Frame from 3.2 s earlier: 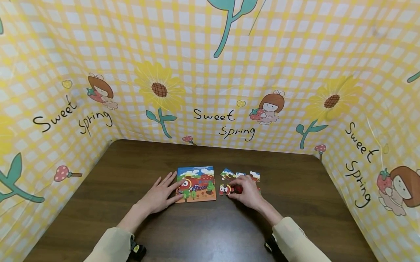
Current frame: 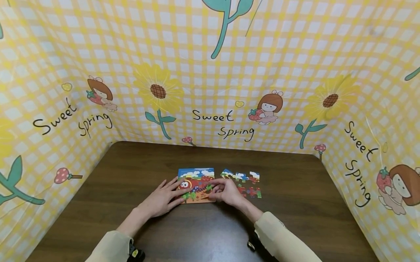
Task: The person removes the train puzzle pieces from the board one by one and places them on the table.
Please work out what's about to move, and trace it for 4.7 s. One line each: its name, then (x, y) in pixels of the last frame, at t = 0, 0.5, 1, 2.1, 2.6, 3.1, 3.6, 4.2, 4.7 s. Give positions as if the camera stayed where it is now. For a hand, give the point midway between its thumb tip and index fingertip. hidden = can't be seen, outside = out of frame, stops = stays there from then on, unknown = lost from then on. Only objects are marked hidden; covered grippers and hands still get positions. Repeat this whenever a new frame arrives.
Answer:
corner puzzle piece with cactus and rock: (208, 192) (207, 191) (206, 191) (204, 194) (202, 196) (200, 196) stops
right hand: (201, 189) (202, 187) (201, 188) (196, 194) (195, 192) (194, 196) (193, 193) (194, 191) (194, 190)

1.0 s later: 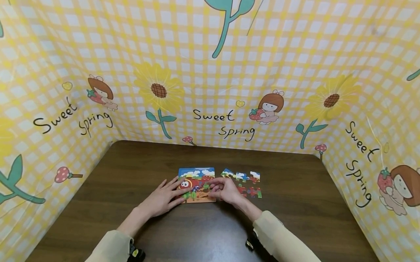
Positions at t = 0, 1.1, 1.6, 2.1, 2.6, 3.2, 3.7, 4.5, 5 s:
corner puzzle piece with cactus and rock: (206, 191) (205, 194) (202, 195) (200, 196) (201, 194) (201, 193) (199, 193) (212, 192) (232, 195)
right hand: (201, 188) (197, 193) (196, 192) (194, 195) (193, 193) (194, 191) (194, 189) (208, 189) (226, 193)

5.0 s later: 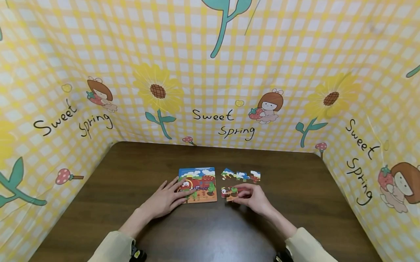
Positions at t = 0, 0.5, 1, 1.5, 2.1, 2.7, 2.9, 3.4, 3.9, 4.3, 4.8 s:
corner puzzle piece with cactus and rock: (232, 194) (248, 202) (257, 207) stops
right hand: (226, 193) (243, 201) (251, 207) (252, 208) (251, 203) (221, 185) (214, 183) (196, 184) (193, 186) stops

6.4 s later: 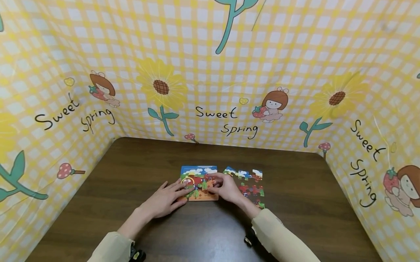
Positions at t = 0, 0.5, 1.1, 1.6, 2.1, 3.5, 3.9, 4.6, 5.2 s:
orange edge puzzle piece with small cactus: (207, 186) (223, 190) (238, 200) (242, 203) (241, 204) (241, 207) stops
right hand: (201, 181) (216, 187) (232, 197) (236, 200) (236, 202) (231, 193) (220, 187) (188, 188) (184, 191)

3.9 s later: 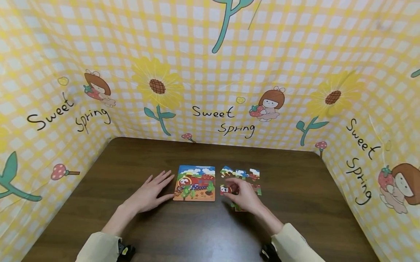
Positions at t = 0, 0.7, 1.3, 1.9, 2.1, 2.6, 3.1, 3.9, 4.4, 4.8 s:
left hand: (168, 183) (171, 187) (172, 187) (172, 187) (172, 187) (171, 187) (172, 187) (173, 191) stops
right hand: (217, 186) (185, 188) (182, 191) stops

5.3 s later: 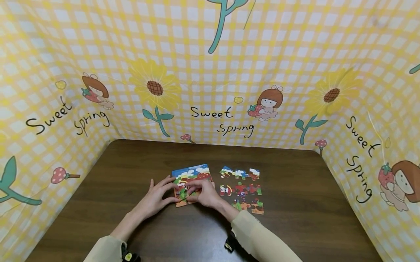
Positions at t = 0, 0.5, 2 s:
corner puzzle piece with green cactus: (182, 196) (182, 196) (223, 205)
right hand: (178, 190) (180, 189) (217, 201)

